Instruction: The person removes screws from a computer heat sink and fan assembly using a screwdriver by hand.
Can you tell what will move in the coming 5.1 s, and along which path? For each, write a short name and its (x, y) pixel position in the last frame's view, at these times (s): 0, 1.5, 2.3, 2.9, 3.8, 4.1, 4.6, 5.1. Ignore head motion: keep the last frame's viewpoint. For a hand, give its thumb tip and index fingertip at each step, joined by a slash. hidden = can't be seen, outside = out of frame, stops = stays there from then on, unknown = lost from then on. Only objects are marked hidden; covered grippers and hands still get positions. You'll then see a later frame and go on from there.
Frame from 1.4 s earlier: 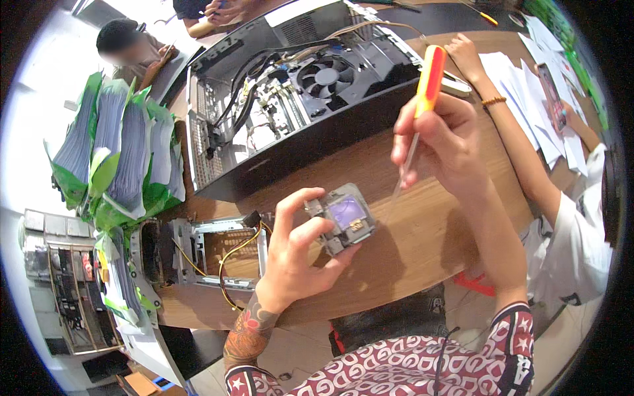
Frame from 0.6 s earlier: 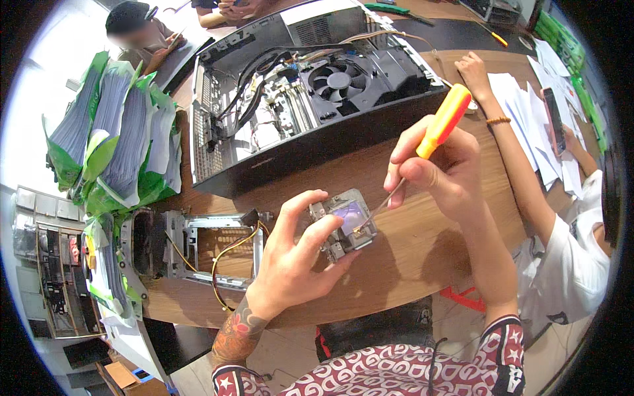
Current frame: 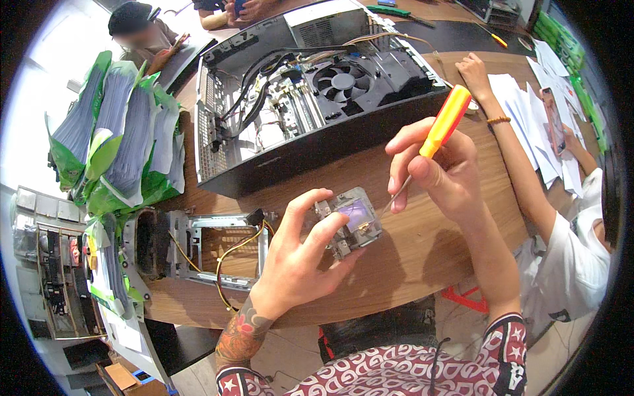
yellow and red screwdriver: (427, 152) (430, 159) (434, 158) (435, 176) (392, 158) (384, 175) (373, 204) (330, 169)
left hand: (352, 250)/(346, 216) (354, 254)/(354, 218) (353, 252)/(352, 217) (356, 252)/(353, 215) (353, 239)/(339, 207) stops
right hand: (410, 165)/(388, 149) (410, 175)/(396, 163) (424, 171)/(400, 160) (412, 192)/(397, 177) (361, 163)/(369, 175) (345, 174)/(347, 144) (350, 95)/(316, 126) (299, 52)/(290, 131)

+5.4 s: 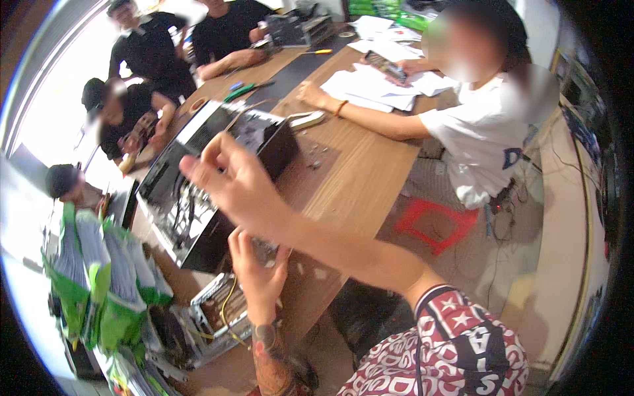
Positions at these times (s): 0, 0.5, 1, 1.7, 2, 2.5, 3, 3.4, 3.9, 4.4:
yellow and red screwdriver: (207, 194) (185, 208) (206, 172) (249, 166) (248, 161) (258, 167) (251, 172) (254, 181) (248, 183) (236, 209)
small gray metal module with purple glass: (266, 249) (260, 261) (255, 249) (271, 233) (268, 233) (269, 232) (267, 233) (269, 233) (267, 233) (273, 233)
left hand: (285, 245)/(258, 230) (277, 250)/(250, 228) (265, 254)/(241, 243) (288, 245)/(264, 228) (284, 245)/(258, 230) (285, 244)/(260, 227) (283, 245)/(258, 227) (285, 246)/(258, 230) (284, 249)/(257, 230) (295, 246)/(258, 225)
right hand: (182, 165)/(206, 167) (172, 187)/(189, 198) (193, 168)/(196, 177) (243, 131)/(222, 149) (251, 127)/(244, 165) (271, 108)/(248, 158) (252, 182)/(241, 154) (259, 205)/(251, 188) (256, 198)/(251, 191) (251, 213)/(246, 209)

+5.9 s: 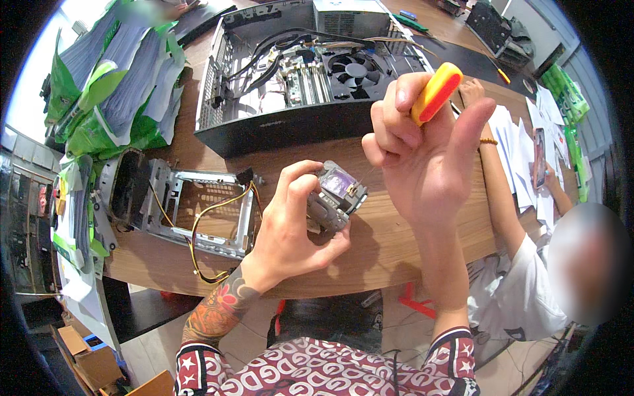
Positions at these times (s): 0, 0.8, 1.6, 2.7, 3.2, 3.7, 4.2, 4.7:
yellow and red screwdriver: (420, 115) (441, 121) (422, 134) (449, 124) (461, 127) (460, 132) (421, 132) (416, 113)
left hand: (341, 225)/(322, 178) (346, 228)/(333, 179) (348, 231)/(330, 178) (342, 231)/(319, 182) (344, 225)/(314, 183) (348, 215)/(313, 184) stops
right hand: (478, 94)/(403, 96) (501, 85)/(445, 114) (496, 76)/(469, 94) (489, 70)/(464, 130) (485, 65)/(477, 141) (466, 64)/(471, 150) (460, 47)/(447, 114) (431, 31)/(445, 111)

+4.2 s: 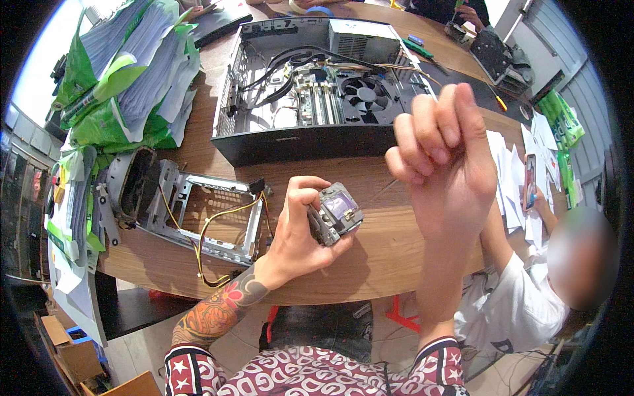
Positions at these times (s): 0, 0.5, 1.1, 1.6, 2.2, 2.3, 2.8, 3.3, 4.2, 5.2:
yellow and red screwdriver: (428, 158) (426, 142) (446, 190) (435, 178) (410, 142) (389, 164) (419, 143) (414, 151) (404, 170) (438, 152)
right hand: (468, 89)/(451, 144) (446, 75)/(449, 141) (489, 148)/(460, 193) (479, 130)/(453, 181) (400, 85)/(411, 157) (372, 110)/(377, 174) (438, 74)/(424, 141) (416, 149)/(438, 187) (425, 107)/(411, 164) (474, 92)/(440, 145)

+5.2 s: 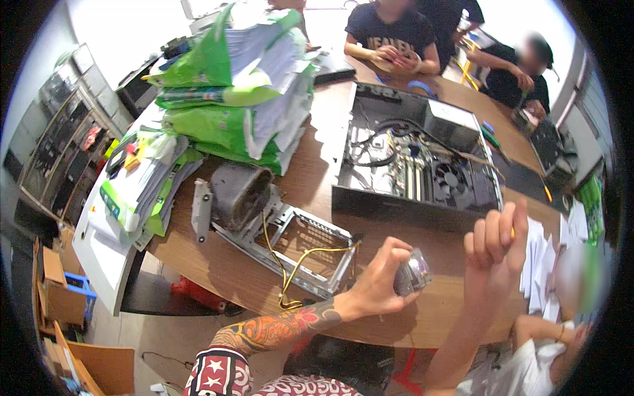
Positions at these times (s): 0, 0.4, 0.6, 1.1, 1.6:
yellow and red screwdriver: (500, 239) (486, 242) (486, 237) (490, 234) (489, 231)
right hand: (530, 202)/(503, 235) (520, 210)/(499, 226) (522, 207)/(500, 227) (520, 207)/(497, 227) (523, 215)/(495, 212)

